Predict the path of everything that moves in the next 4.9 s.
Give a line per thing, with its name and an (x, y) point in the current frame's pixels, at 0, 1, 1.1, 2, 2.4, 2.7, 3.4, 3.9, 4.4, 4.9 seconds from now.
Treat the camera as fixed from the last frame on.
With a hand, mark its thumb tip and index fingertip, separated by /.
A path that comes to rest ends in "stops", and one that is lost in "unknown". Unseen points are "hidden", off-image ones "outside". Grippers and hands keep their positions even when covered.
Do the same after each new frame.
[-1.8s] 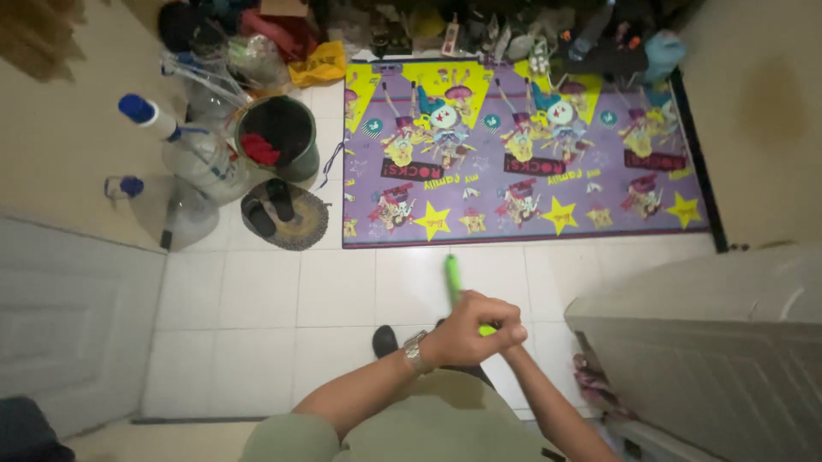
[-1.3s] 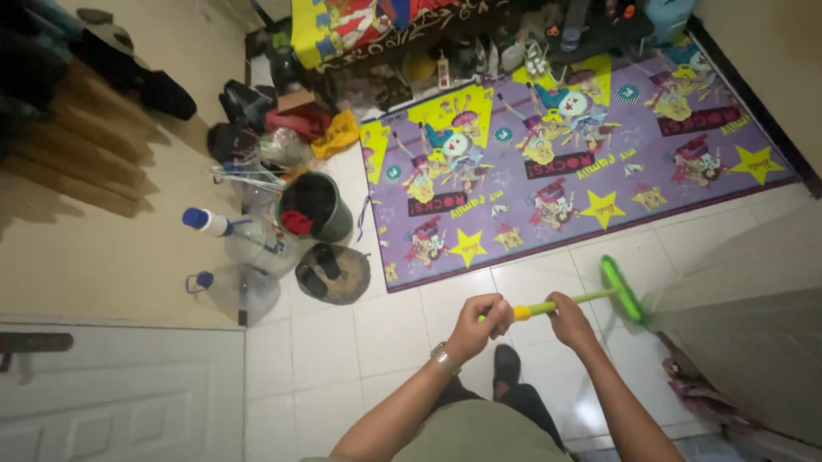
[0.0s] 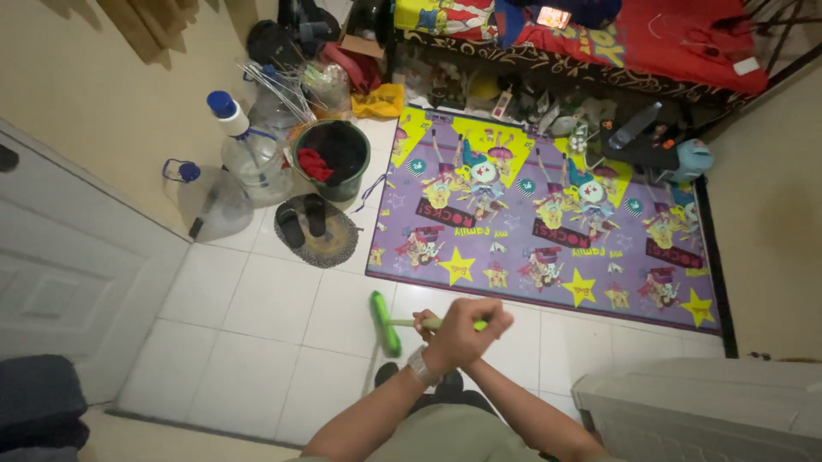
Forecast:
green mop with yellow-green handle: (416, 323) (527, 317) (533, 319) (462, 330) (438, 336) (418, 341) (486, 332) (494, 326) (470, 333) (462, 340)
left hand: (510, 315)/(495, 328) (470, 296)/(458, 320) (463, 294)/(450, 316) (493, 311)/(486, 333) (537, 336)/(519, 343) (552, 367)/(533, 370) (458, 351)/(449, 360) (435, 303)/(430, 323) (475, 321)/(470, 340) (612, 371)/(591, 367)
right hand: (417, 327)/(417, 323) (507, 330)/(506, 321) (506, 330)/(506, 323) (452, 338)/(452, 319) (444, 339)/(435, 332) (435, 344)/(423, 335) (473, 343)/(475, 332) (471, 329)/(472, 324) (451, 339)/(450, 326) (460, 339)/(457, 337)

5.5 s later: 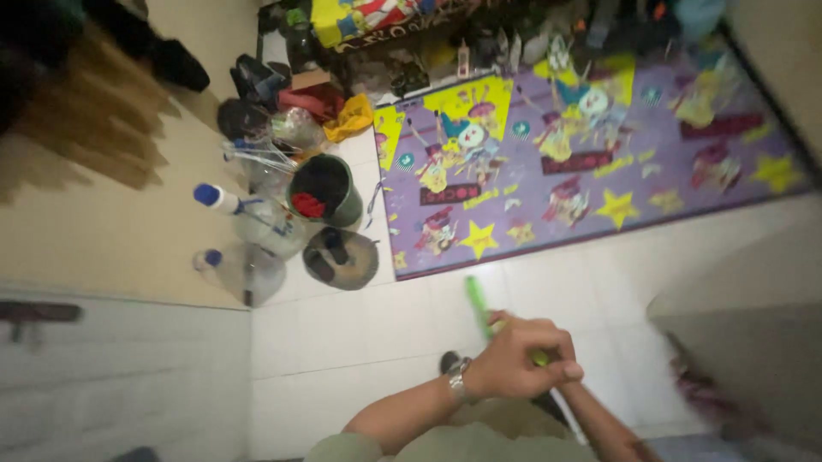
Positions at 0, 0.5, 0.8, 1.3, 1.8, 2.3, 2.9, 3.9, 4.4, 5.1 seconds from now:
green mop with yellow-green handle: (495, 334) (541, 311) (535, 312) (501, 297) (480, 302) (484, 319) (570, 292) (511, 314) (501, 318) (538, 311)
left hand: (579, 372)/(560, 370) (463, 296)/(465, 318) (464, 289)/(468, 311) (499, 263)/(502, 284) (591, 258)/(576, 270) (667, 318)/(645, 316) (519, 259)/(548, 296) (500, 275)/(524, 287) (648, 296)/(639, 297) (572, 314)/(571, 320)
right hand: (510, 332)/(494, 318) (525, 320)/(522, 314) (519, 320)/(519, 318) (479, 310)/(473, 296) (478, 304)/(472, 302) (488, 329)/(487, 327) (549, 301)/(551, 293) (488, 315)/(482, 306) (489, 320)/(486, 318) (522, 326)/(515, 308)

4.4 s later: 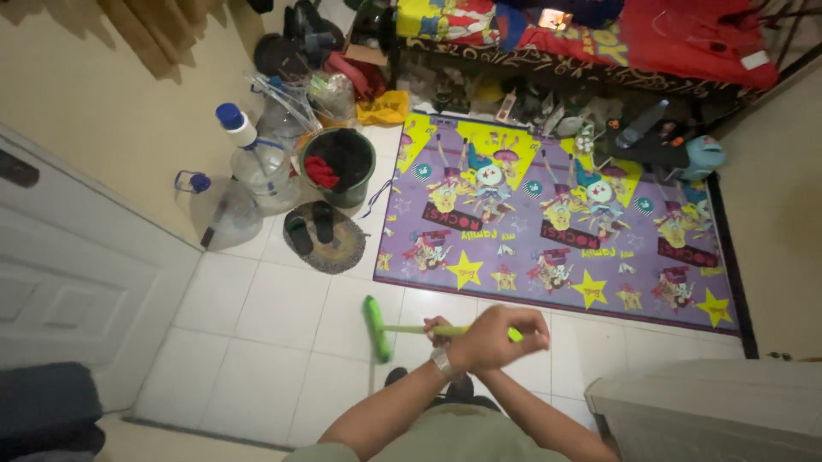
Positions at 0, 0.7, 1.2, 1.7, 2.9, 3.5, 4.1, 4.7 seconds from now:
green mop with yellow-green handle: (426, 330) (455, 330) (501, 320) (476, 304) (485, 312) (544, 318) (469, 309) (441, 312)
left hand: (545, 341)/(540, 341) (452, 331)/(460, 340) (432, 281)/(434, 304) (469, 276)/(471, 299) (553, 346)/(548, 346) (486, 286)/(487, 309) (496, 295)/(494, 311) (538, 308)/(529, 311)
right hand: (426, 331)/(424, 330) (449, 344)/(450, 326) (478, 326)/(480, 320) (463, 316)/(469, 304) (507, 328)/(491, 316) (517, 322)/(519, 318) (456, 316)/(455, 303) (457, 311)/(445, 310)

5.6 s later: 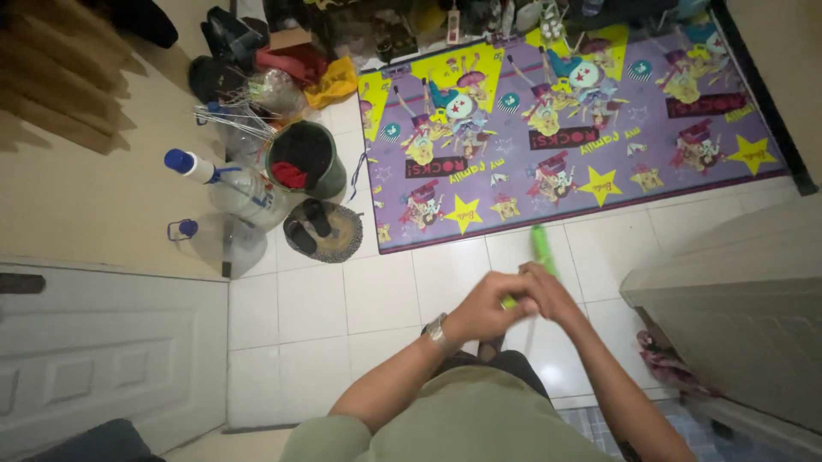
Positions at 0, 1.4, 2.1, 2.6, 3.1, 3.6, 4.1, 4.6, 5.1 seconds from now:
green mop with yellow-green handle: (529, 280) (529, 285) (526, 272) (530, 266) (440, 284) (406, 288) (439, 277) (498, 252) (498, 265)
left hand: (542, 312)/(542, 306) (694, 258)/(663, 256) (653, 308)/(630, 292) (449, 247)/(468, 264) (370, 263)/(408, 266) (462, 262)/(461, 264) (543, 254)/(538, 251) (455, 247)/(504, 256) (418, 248)/(449, 264)
right hand: (517, 295)/(517, 271) (533, 294)/(536, 293) (552, 267)/(537, 271) (523, 272)/(523, 269) (441, 289)/(444, 283) (432, 278)/(423, 273) (453, 279)/(450, 275) (494, 266)/(485, 249) (486, 277)/(488, 274)

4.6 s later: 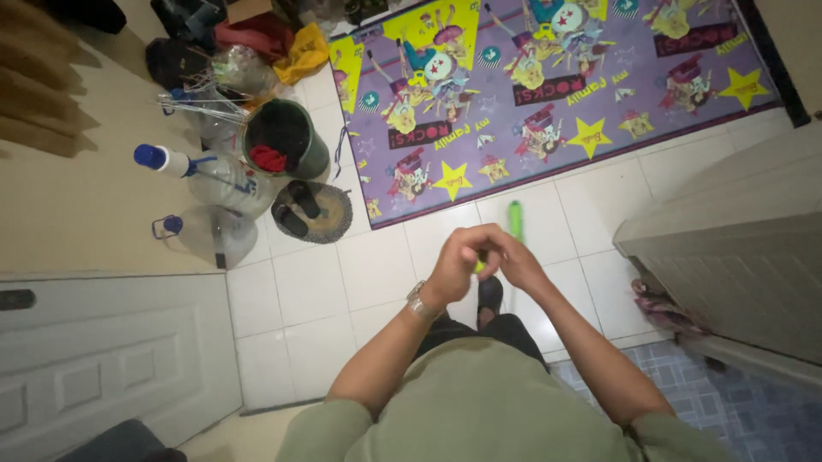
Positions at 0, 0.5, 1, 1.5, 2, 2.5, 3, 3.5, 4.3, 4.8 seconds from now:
green mop with yellow-green handle: (501, 246) (494, 252) (418, 281) (395, 274) (393, 280) (419, 281) (476, 262) (435, 263) (349, 311) (387, 282)
left hand: (470, 261)/(516, 259) (416, 248)/(448, 260) (398, 258)/(427, 253) (466, 249)/(461, 250) (468, 270)/(467, 268) (497, 334)/(491, 320) (379, 298)/(445, 303) (357, 292)/(408, 283) (426, 298)/(428, 294) (433, 285)/(427, 279)
right hand: (490, 254)/(480, 237) (478, 261)/(480, 257) (414, 276)/(406, 261) (415, 265)/(407, 269) (416, 278)/(405, 277) (441, 291)/(435, 294) (467, 275)/(461, 264) (429, 270)/(421, 260) (387, 304)/(371, 304) (406, 287)/(398, 266)

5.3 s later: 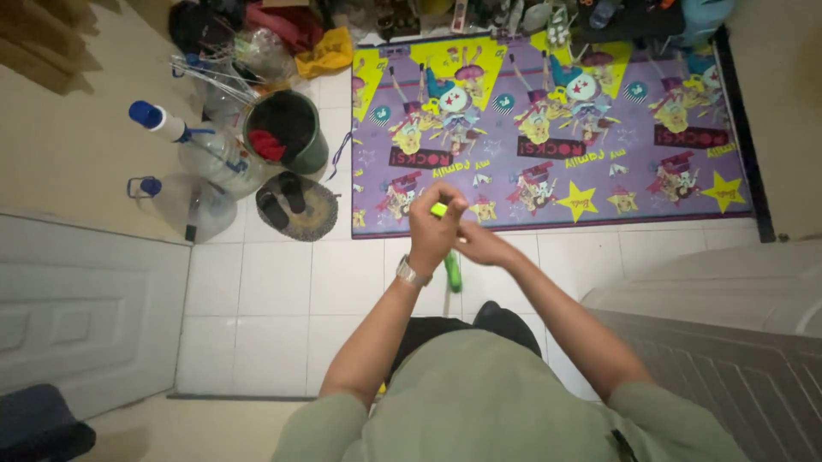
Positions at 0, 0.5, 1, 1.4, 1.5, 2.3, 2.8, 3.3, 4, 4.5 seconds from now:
green mop with yellow-green handle: (450, 250) (511, 213) (523, 216) (517, 222) stops
left hand: (467, 199)/(458, 203) (530, 141)/(534, 158) (541, 183)/(548, 172) (524, 205)/(541, 207) (522, 205)/(542, 203) (527, 191)/(542, 206) stops
right hand: (446, 241)/(439, 228) (554, 132)/(516, 128) (575, 171)/(532, 165) (519, 201)/(519, 190) (515, 199)/(519, 191) (517, 201)/(518, 194) (519, 197)/(520, 194) (515, 202)/(520, 196) stops

